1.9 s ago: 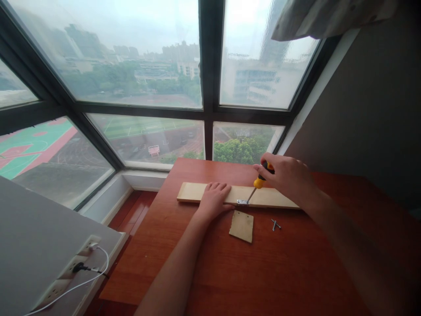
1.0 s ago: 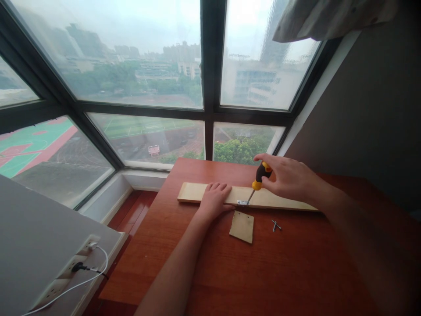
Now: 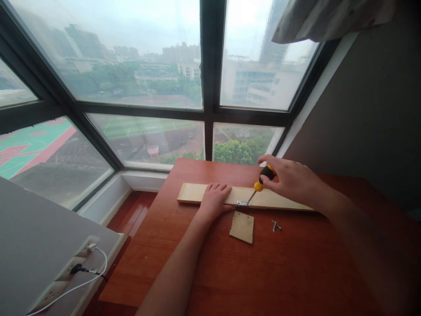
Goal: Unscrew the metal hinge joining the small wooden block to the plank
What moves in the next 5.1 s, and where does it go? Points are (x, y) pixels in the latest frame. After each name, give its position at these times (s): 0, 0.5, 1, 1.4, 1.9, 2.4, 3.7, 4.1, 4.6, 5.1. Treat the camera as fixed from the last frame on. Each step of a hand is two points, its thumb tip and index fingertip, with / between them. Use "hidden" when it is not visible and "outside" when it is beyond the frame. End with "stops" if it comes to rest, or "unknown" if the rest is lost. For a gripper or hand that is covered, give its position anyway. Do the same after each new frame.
right hand: (264, 176)/(259, 165) (262, 173)/(259, 165) (261, 174)/(259, 165) (260, 171)/(257, 163) (260, 166)/(269, 166) (258, 166)/(269, 164) (264, 178)/(253, 162) (262, 171)/(261, 165) (260, 169)/(262, 167) (257, 166)/(264, 166)

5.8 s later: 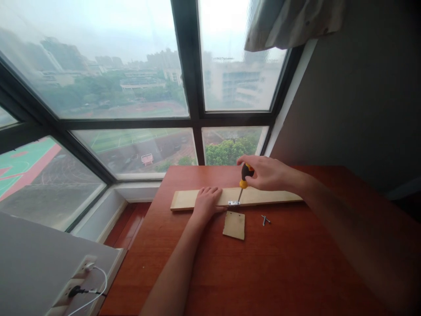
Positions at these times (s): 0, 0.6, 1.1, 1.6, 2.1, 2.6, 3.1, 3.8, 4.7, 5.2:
right hand: (245, 178)/(237, 166) (244, 177)/(236, 167) (246, 178)/(235, 167) (246, 174)/(238, 164) (242, 171)/(237, 164) (240, 169)/(242, 164) (242, 169)/(243, 165) (247, 178)/(236, 166) (242, 170)/(238, 168) (239, 167)/(246, 162)

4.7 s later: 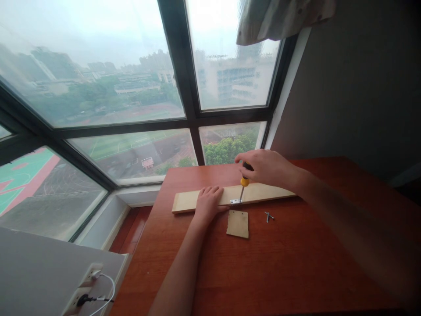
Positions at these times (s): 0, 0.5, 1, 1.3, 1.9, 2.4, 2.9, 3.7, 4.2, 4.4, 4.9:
yellow and black screwdriver: (245, 181) (246, 179) (242, 180) (243, 180) (244, 177) (266, 194) (272, 198) stops
left hand: (227, 209)/(224, 191) (227, 208)/(225, 192) (227, 208)/(225, 192) (228, 208)/(224, 191) (228, 209)/(224, 191) (229, 209)/(224, 191) (228, 207)/(225, 191) (240, 201)/(238, 203) (242, 199)/(239, 200) stops
right hand: (242, 167)/(238, 165) (238, 165)/(246, 159) (235, 170)/(239, 161) (244, 171)/(235, 161) (246, 166)/(239, 154) (243, 178)/(240, 171) (248, 181)/(245, 176) stops

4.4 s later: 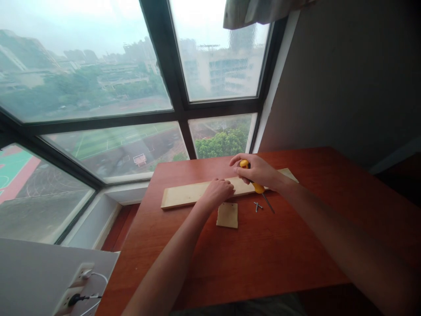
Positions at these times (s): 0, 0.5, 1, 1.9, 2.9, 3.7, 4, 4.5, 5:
yellow and black screwdriver: (259, 187) (260, 188) (257, 186) (238, 170) (232, 175) (234, 175) (231, 174) (235, 174) (237, 167)
right hand: (235, 171)/(231, 168) (235, 172)/(232, 168) (236, 171)/(232, 163) (237, 155)/(238, 148) (229, 165)/(231, 160) (235, 167)/(229, 159) (231, 168)/(228, 158) (230, 164)/(230, 155) (236, 154)/(237, 148)

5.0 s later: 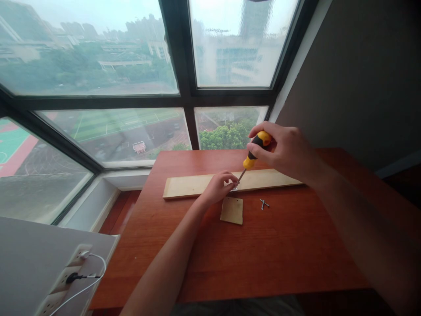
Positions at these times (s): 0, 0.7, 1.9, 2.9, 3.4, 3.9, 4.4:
yellow and black screwdriver: (249, 161) (291, 153) (266, 163) (242, 169) stops
silver screw: (236, 184) (249, 197) (253, 196) stops
left hand: (237, 184)/(239, 185) (252, 199)/(251, 200) (221, 188)/(219, 179) (222, 196)/(223, 178) stops
right hand: (250, 146)/(251, 140) (302, 128)/(306, 129) (271, 143)/(276, 142) (244, 154)/(249, 152) stops

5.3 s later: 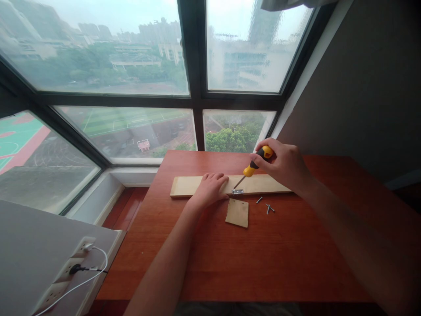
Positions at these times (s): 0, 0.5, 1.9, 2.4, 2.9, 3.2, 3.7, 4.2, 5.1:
yellow and black screwdriver: (249, 170) (248, 172) (243, 172) stops
right hand: (252, 156)/(257, 153) (251, 158)/(257, 155) (242, 158)/(242, 151) (237, 160)/(239, 158) (238, 159)/(237, 152) (242, 162)/(236, 149) (246, 164)/(235, 150) (246, 168)/(233, 155) (247, 161)/(237, 150)

